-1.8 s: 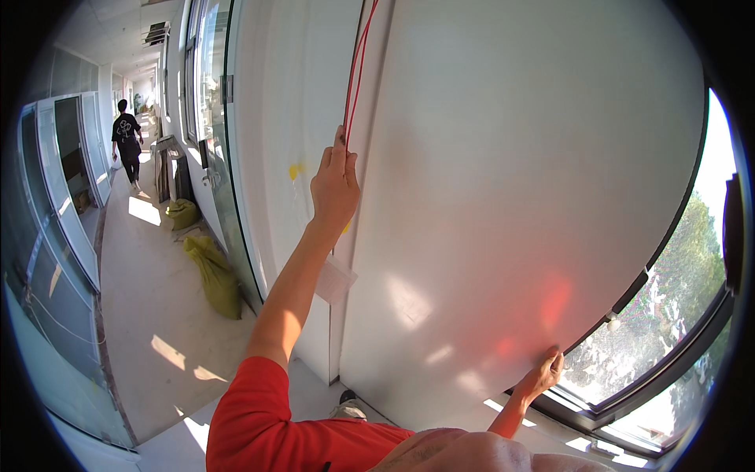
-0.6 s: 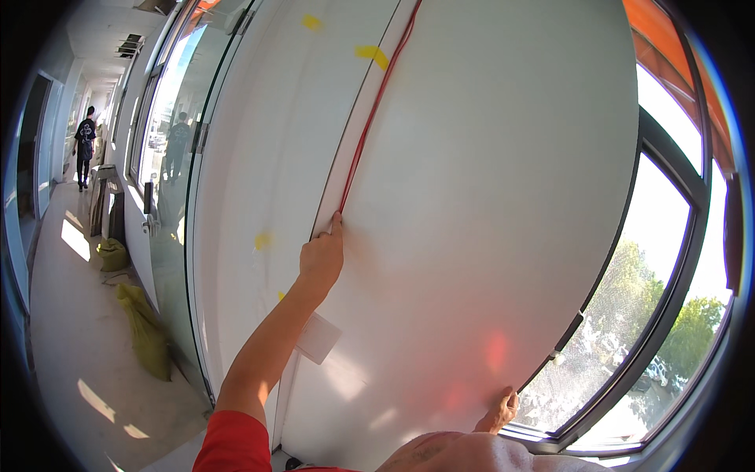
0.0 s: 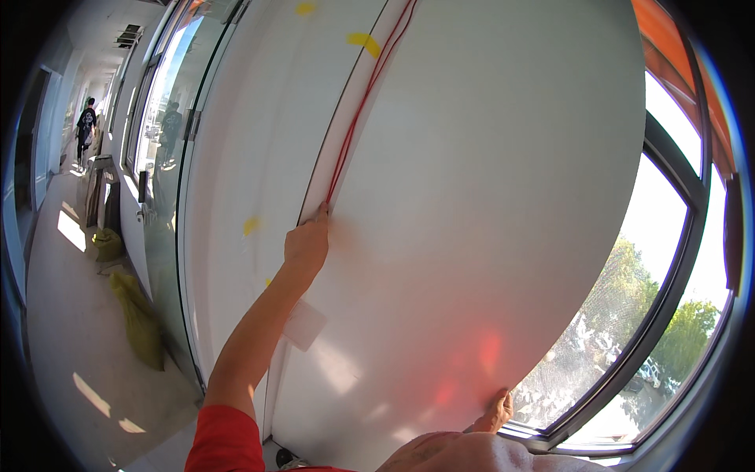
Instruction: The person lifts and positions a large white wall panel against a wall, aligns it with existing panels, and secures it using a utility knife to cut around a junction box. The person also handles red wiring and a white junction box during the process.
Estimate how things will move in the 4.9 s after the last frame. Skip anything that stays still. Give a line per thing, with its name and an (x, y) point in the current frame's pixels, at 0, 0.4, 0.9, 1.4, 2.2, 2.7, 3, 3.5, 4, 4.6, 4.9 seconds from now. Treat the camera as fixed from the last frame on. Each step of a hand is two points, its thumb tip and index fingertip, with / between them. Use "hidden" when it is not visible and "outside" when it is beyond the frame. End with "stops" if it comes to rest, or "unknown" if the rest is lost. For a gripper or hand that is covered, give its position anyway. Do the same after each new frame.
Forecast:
large white wall panel: (466, 236) (464, 240) (459, 247) (429, 302) (425, 318) (429, 314) (429, 315) (427, 313) (425, 321) (456, 249) (464, 247)
white junction box: (303, 324) (303, 324) (303, 324) (303, 324) (324, 311) (320, 306) (317, 304) (320, 302) (317, 304) (319, 304) (320, 314)
red wires: (360, 106) (361, 112) (349, 145) (315, 237) (307, 265) (310, 263) (311, 263) (312, 258) (307, 275) (344, 147) (354, 136)
left hand: (314, 237)/(320, 204) (309, 255)/(317, 218) (303, 274)/(311, 236) (296, 287)/(303, 262) (316, 315)/(297, 292) (324, 320)/(301, 295) (316, 321)/(300, 290) (320, 317)/(301, 283) (319, 317)/(301, 283) (323, 315)/(306, 282) (361, 253)/(341, 218)
right hand: (511, 389)/(497, 390) (509, 390)/(494, 392) (500, 386)/(497, 386) (498, 385)/(496, 385) (500, 385)/(496, 386) (501, 386)/(496, 386) (501, 388)/(497, 387) (507, 390)/(496, 389) (509, 396)/(497, 392) (501, 375)/(509, 371) (506, 376)/(514, 370)

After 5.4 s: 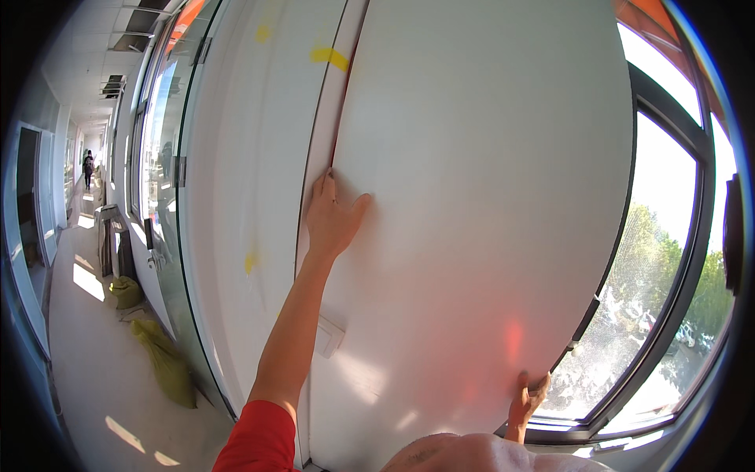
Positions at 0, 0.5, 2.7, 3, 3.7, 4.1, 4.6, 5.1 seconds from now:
large white wall panel: (466, 242) (466, 239) (418, 386) (443, 350) (462, 240) (461, 232) (462, 224) (462, 236)
right hand: (526, 374)/(539, 364) (520, 375)/(535, 367) (518, 376)/(536, 367) (509, 373)/(523, 358) (523, 372)/(526, 374) (524, 382)/(517, 395) stops

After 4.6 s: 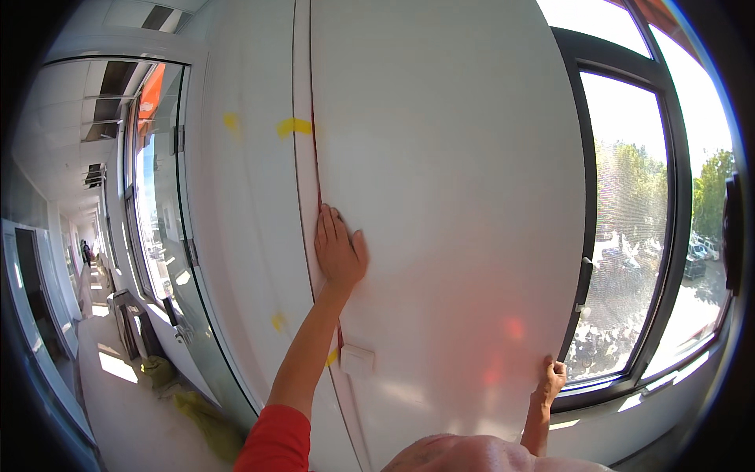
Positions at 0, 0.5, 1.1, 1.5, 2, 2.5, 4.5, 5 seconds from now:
large white wall panel: (448, 236) (450, 247) (454, 343) (449, 347) (430, 371) (442, 349) hidden hidden
black utility knife: hidden hidden hidden hidden hidden hidden (428, 450) (439, 345)
left hand: (357, 232)/(334, 211) (356, 237)/(333, 215) (351, 231)/(329, 208) (352, 227)/(331, 206) (342, 226)/(326, 209) (338, 222)/(321, 212) unknown
right hand: (552, 356)/(549, 367) (549, 360)/(546, 371) (538, 410)/(535, 410) outside outside outside (435, 454)/(418, 451) (439, 350)/(430, 339)

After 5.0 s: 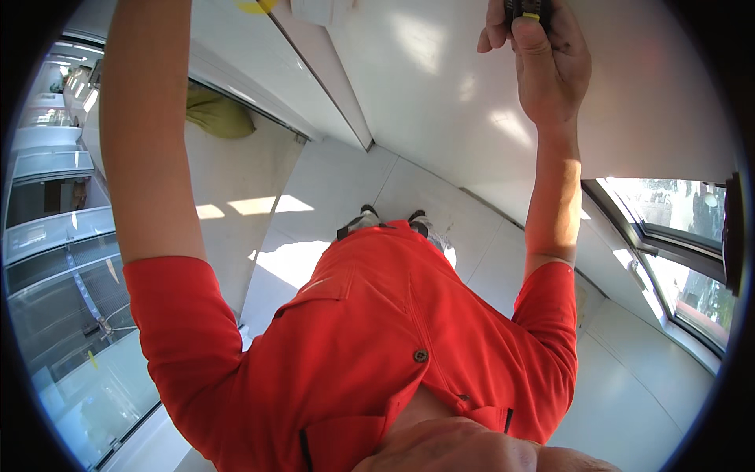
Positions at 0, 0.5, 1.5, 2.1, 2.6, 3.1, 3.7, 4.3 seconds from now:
white junction box: (314, 9) (314, 9) outside outside outside outside stops
black utility knife: (527, 9) outside outside outside outside outside stops
right hand: (528, 22)/outside outside outside outside outside outside stops

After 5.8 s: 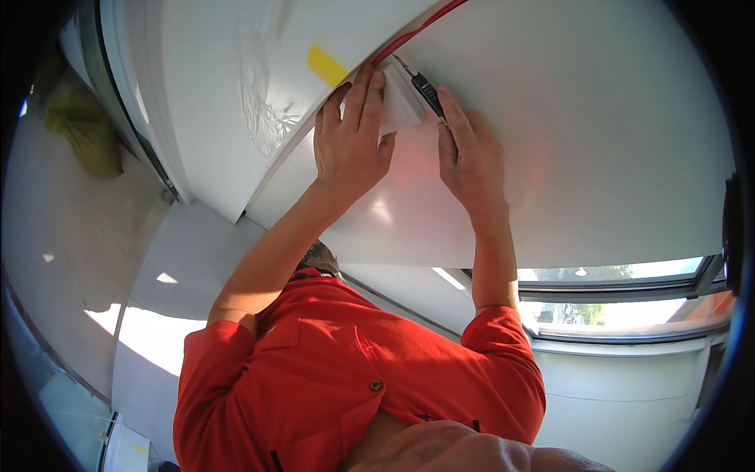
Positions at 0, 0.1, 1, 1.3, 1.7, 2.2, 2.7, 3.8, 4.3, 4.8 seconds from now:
white junction box: (398, 100) (397, 99) (390, 105) (390, 106) (380, 100) (375, 102) (390, 104) (381, 108) (343, 136) (328, 128)
red wires: (419, 27) (418, 27) (411, 27) (418, 23) outside outside (418, 20) (403, 36) (380, 36) (363, 36)
black utility knife: (425, 90) (423, 88) (417, 86) (416, 90) (408, 82) (406, 83) (418, 90) (415, 83) (413, 91) (407, 85)
left hand: (386, 127)/(376, 75) (390, 124)/(380, 71) (383, 126)/(375, 73) (384, 127)/(376, 74) (379, 128)/(367, 75) (376, 127)/(366, 72) (385, 129)/(375, 75) (388, 140)/(369, 84) (342, 158)/(335, 106) (327, 149)/(303, 100)
right hand: (443, 124)/(441, 87) (442, 124)/(441, 86) (437, 124)/(437, 86) (435, 124)/(434, 90) (432, 127)/(430, 90) (434, 128)/(432, 88) (439, 125)/(436, 90) (438, 122)/(433, 86) (431, 135)/(415, 87) (425, 131)/(408, 78)

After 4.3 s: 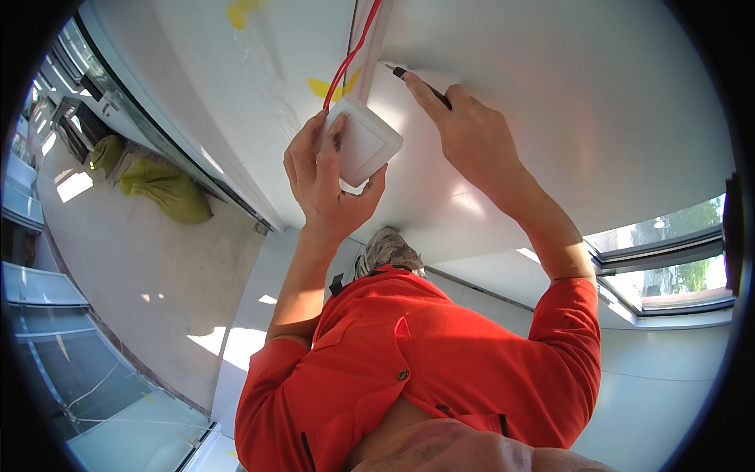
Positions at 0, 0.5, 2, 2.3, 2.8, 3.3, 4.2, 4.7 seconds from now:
large white wall panel: (554, 112) (554, 112) (556, 106) (562, 125) (551, 121) (542, 121) (529, 145) (468, 177)
white junction box: (362, 140) (349, 138) (381, 151) stops
red wires: (353, 52) (341, 57) (376, 71) stops
black utility knife: (415, 83) (409, 79) (422, 94) (427, 106) (431, 109) (418, 107) (434, 127) (613, 253)
left hand: (373, 159)/(340, 120) (360, 154)/(314, 123) (420, 162)/(422, 154) (421, 164)/(421, 149) (412, 135)/(393, 109) (424, 136)/(404, 104) (406, 133)/(400, 121) (374, 114)/(359, 99)
right hand: (451, 116)/(413, 78) (445, 114)/(405, 73) (453, 123)/(412, 87) (459, 134)/(412, 94) (459, 136)/(424, 100) (430, 130)/(446, 111) (452, 163)/(468, 150) (619, 243)/(612, 240)

